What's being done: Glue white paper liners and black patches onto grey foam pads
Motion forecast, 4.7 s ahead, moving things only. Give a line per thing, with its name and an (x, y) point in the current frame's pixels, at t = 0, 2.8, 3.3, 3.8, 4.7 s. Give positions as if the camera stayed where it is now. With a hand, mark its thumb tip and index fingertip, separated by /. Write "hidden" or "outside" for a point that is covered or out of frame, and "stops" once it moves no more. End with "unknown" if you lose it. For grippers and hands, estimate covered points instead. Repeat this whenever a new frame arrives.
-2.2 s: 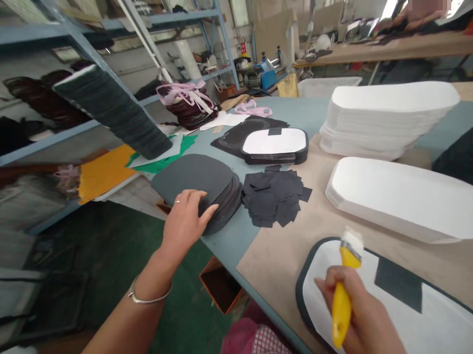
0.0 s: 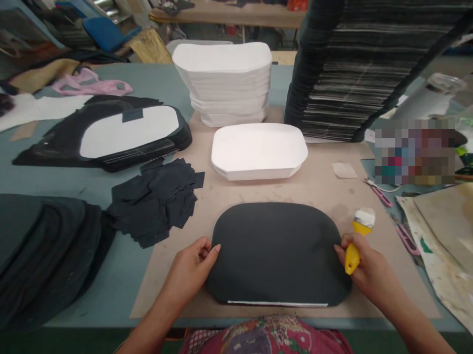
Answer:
yellow-handled glue brush: (358, 239) outside outside (437, 216) (223, 98)
right hand: (335, 251)/(341, 248) outside outside unknown

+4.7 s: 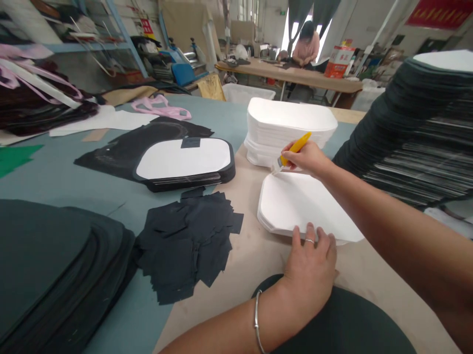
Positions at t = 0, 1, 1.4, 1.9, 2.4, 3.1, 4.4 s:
yellow-handled glue brush: (292, 151) (386, 196) (313, 221) (414, 190) (452, 233) (382, 192) outside
white paper liner: (307, 205) (307, 205) (307, 205) (307, 205) (322, 201) (322, 194) (335, 283)
left hand: (337, 266)/(331, 238) (340, 245)/(327, 232) (327, 182)/(314, 203) (318, 236)/(316, 219) (317, 222)/(313, 214) (322, 185)/(317, 187) unknown
right hand: (278, 158)/(281, 158) (375, 197)/(379, 205) (304, 229)/(300, 229) (396, 193)/(391, 194) (426, 228)/(411, 225) (366, 188)/(361, 190) outside

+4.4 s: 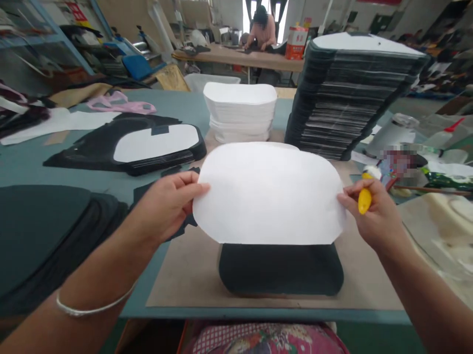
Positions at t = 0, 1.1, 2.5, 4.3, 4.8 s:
yellow-handled glue brush: (367, 190) (352, 244) (352, 240) hidden hidden
white paper liner: (269, 195) (282, 243) (285, 250) (272, 246) (272, 246)
right hand: (337, 197)/(351, 192) (332, 248)/(338, 249) (334, 250)/(340, 248) unknown

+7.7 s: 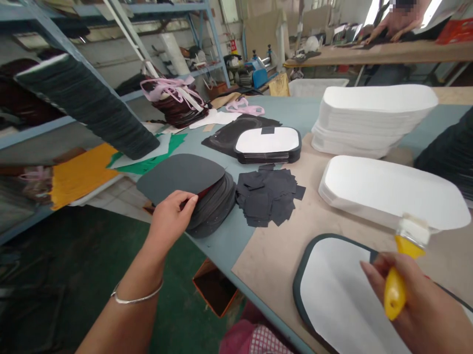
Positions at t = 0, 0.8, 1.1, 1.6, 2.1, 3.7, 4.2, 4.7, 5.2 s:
yellow-handled glue brush: (403, 265) (279, 210) (397, 281) outside outside hidden hidden outside (357, 162)
dark grey foam pad: (181, 177) (212, 215) (292, 266) (396, 317) (396, 313) (396, 300) stops
right hand: (349, 271)/(362, 269) (262, 217)/(268, 215) (367, 283)/(378, 286) outside outside unknown

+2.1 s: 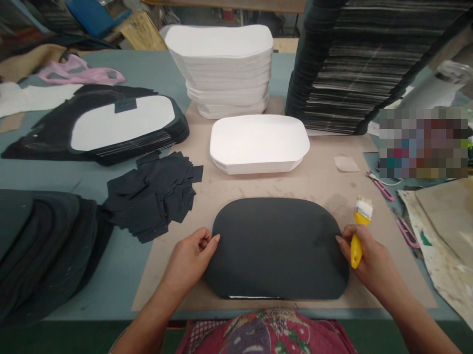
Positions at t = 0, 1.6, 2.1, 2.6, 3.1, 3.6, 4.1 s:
yellow-handled glue brush: (360, 232) outside outside (400, 211) (215, 126) (223, 87) (276, 89)
right hand: (338, 240)/(344, 240) outside outside unknown

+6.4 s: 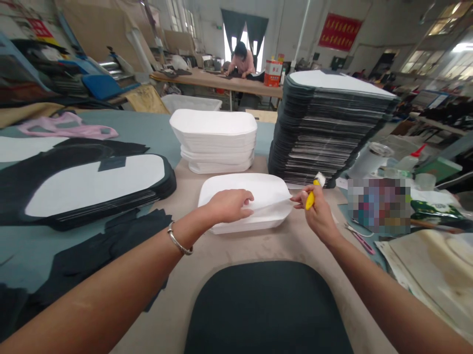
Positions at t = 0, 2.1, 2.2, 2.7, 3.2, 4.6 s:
yellow-handled glue brush: (313, 192) (344, 229) (374, 255) (383, 340) (374, 338) (380, 333)
white paper liner: (255, 195) (211, 191) (246, 242) outside (276, 346) (283, 343)
left hand: (253, 211)/(252, 202) (88, 250)/(72, 245) (140, 295)/(125, 297) outside outside outside
right hand: (303, 191)/(304, 193) (318, 231)/(333, 224) (338, 255)/(352, 249) outside/(363, 352) (348, 352)/(356, 352) (351, 348)/(360, 336)

